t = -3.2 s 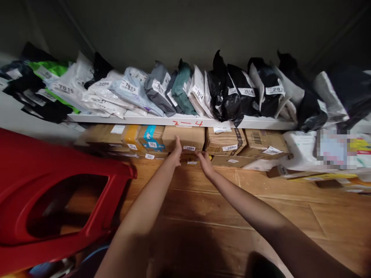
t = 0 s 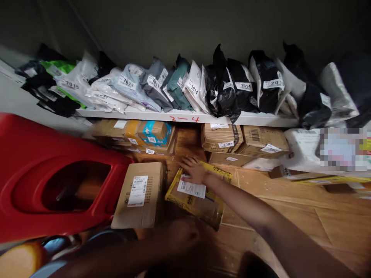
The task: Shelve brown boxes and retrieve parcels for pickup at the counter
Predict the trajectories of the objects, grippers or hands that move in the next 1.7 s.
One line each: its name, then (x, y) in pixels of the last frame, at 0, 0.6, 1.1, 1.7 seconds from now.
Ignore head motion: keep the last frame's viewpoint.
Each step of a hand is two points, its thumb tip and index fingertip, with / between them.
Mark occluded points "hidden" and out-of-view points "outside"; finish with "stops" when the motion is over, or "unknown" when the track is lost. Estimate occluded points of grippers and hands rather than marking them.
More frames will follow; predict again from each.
plain brown cardboard box: (139, 195) (140, 194) (184, 187) (186, 138)
yellow-taped cardboard box: (198, 193) (233, 230) (241, 229) (241, 229)
left hand: (201, 241)/(201, 247) (127, 226)/(124, 199) (169, 209)/(171, 182) (182, 154)/(179, 142)
right hand: (183, 181)/(181, 166) (220, 192)/(226, 188) (202, 232)/(197, 193) (196, 158)/(198, 149)

